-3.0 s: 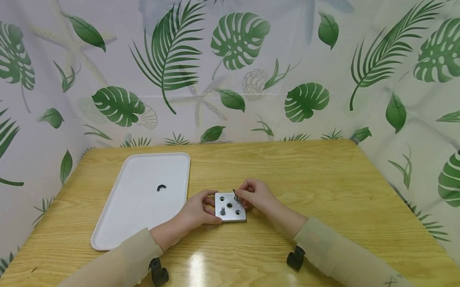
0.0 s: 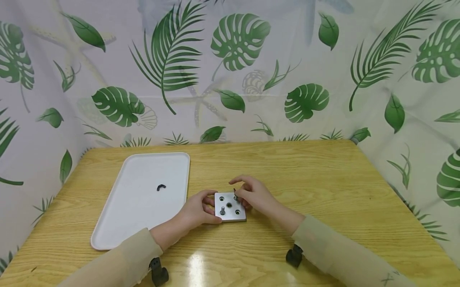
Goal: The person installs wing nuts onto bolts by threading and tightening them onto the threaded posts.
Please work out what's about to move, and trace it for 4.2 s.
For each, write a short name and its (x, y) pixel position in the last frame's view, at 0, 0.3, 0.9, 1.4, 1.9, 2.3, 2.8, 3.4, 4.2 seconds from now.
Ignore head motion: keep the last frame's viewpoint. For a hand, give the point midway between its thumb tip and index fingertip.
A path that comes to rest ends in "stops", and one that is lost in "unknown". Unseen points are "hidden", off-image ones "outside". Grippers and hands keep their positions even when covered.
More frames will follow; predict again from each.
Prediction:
right hand: (240, 185) (240, 189) stops

